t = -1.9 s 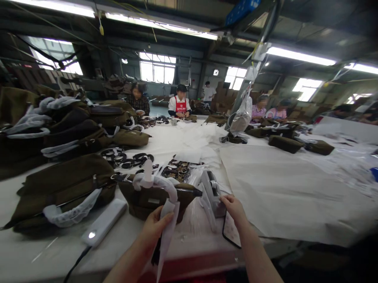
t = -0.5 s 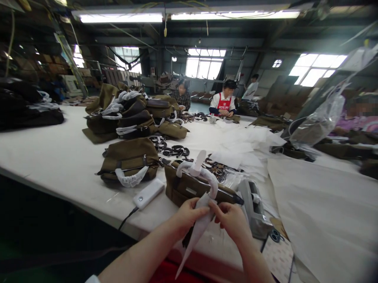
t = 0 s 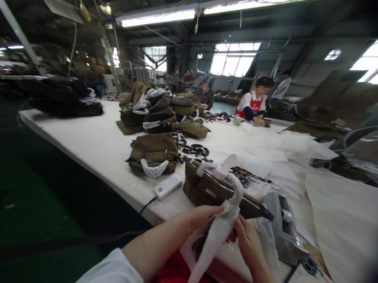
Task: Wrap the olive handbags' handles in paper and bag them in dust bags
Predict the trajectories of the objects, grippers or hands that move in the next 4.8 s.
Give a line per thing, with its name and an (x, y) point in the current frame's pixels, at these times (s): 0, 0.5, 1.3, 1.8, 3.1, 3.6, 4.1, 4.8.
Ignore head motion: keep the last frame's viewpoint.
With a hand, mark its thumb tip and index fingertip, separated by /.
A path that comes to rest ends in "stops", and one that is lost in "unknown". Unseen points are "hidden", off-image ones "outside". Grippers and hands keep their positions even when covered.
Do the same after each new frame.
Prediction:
white wrapping paper sheet: (217, 234) (210, 220) (225, 200) (218, 206) (222, 216) (223, 210) (227, 209) (224, 210)
left hand: (225, 210)/(230, 226) (211, 216)/(212, 217) (213, 212)/(225, 198) (211, 218)/(209, 199) (221, 206)/(226, 208) (224, 211)/(218, 206) (230, 221)/(221, 213) (214, 205)/(220, 197)
right hand: (228, 216)/(226, 224) (210, 214)/(213, 234) (224, 196)/(217, 204) (232, 190)/(225, 194) (231, 192)/(228, 205) (230, 194)/(226, 198) (230, 193)/(228, 206) (232, 193)/(229, 209)

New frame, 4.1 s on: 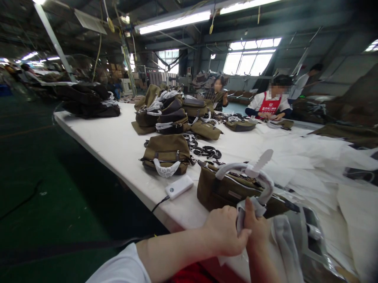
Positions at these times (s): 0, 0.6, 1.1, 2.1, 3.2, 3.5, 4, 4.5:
white wrapping paper sheet: (243, 216) (240, 218) (245, 210) (236, 209) (239, 213) (239, 213) (241, 214) (238, 216)
left hand: (248, 230)/(237, 220) (230, 211)/(236, 203) unknown
right hand: (247, 200)/(244, 214) (249, 199)/(246, 216) (252, 200)/(245, 218) (248, 201)/(245, 212) (247, 207)/(244, 217) (234, 213)/(233, 223) (235, 216)/(236, 225) (236, 209)/(234, 224)

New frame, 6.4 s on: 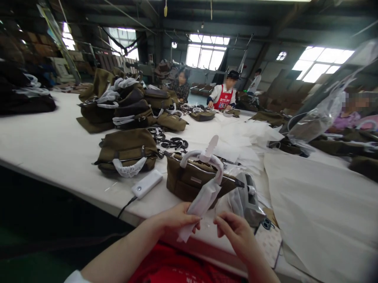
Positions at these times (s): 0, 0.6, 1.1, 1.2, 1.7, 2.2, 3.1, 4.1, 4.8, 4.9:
brown hang tag with string: hidden hidden hidden hidden hidden hidden (271, 215) (287, 214) (210, 222) (221, 241)
piece of clear tape: (210, 223) (197, 222) hidden hidden hidden hidden hidden hidden hidden hidden
left hand: (204, 221)/(200, 222) (200, 214)/(200, 213) (200, 205)/(201, 212) (199, 204)/(201, 211) (164, 183)/(169, 186) (171, 202)/(169, 190) unknown
right hand: (217, 217)/(216, 226) (200, 218)/(199, 224) (197, 217)/(196, 221) (196, 214)/(195, 219) (230, 199)/(231, 196) (213, 176)/(210, 171) (282, 214)/(278, 215) (297, 187)/(294, 192) (239, 198)/(237, 204) (234, 194)/(232, 199)

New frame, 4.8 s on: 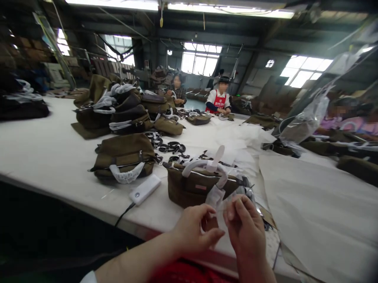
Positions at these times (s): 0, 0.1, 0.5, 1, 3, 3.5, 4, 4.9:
olive handbag with wrapped handles: (198, 187) (198, 187) (198, 187) (198, 187) (190, 185) (193, 188) stops
brown hang tag with string: (210, 225) (222, 244) (213, 215) hidden (174, 191) (178, 195) stops
left hand: (222, 232)/(217, 213) (219, 232)/(215, 217) (203, 205)/(214, 211) (214, 220)/(215, 217) (171, 179)/(172, 181) (175, 180)/(175, 179) stops
right hand: (237, 200)/(235, 206) (232, 196)/(231, 201) (233, 187)/(232, 190) (233, 189)/(233, 193) unknown

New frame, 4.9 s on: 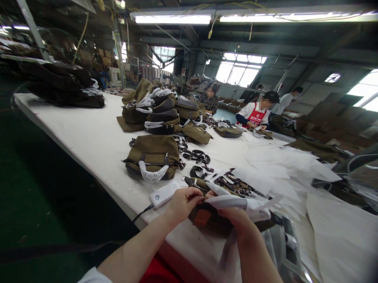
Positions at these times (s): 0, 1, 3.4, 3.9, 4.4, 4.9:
olive handbag with wrapped handles: (152, 156) (152, 156) (152, 156) (155, 143) (209, 232) (214, 258)
left hand: (202, 198)/(204, 199) (197, 191)/(198, 189) (147, 179)/(151, 168) (163, 123)/(163, 125) (223, 168)/(221, 176) (253, 209)/(250, 223)

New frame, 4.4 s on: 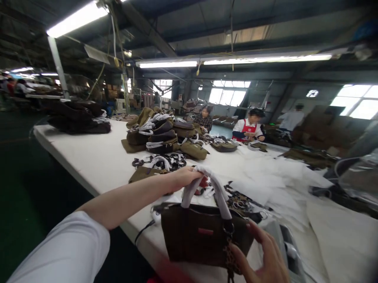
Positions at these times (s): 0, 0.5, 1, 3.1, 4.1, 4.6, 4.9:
olive handbag with wrapped handles: (204, 234) (207, 254) (213, 242) (212, 233) (209, 235) (205, 230) (202, 217)
coiled black strap: (196, 186) (196, 186) hidden hidden (182, 202) hidden hidden
left hand: (209, 175)/(209, 181) (225, 199)/(229, 215) (220, 179)/(216, 189) (213, 239)/(223, 241) (187, 190)/(182, 197) (198, 199)/(198, 198) unknown
right hand: (235, 245)/(246, 227) (225, 228)/(236, 205) (266, 238)/(252, 266) (218, 261)/(215, 267) (227, 252)/(224, 259) (221, 265)/(221, 272) (225, 267)/(221, 253)

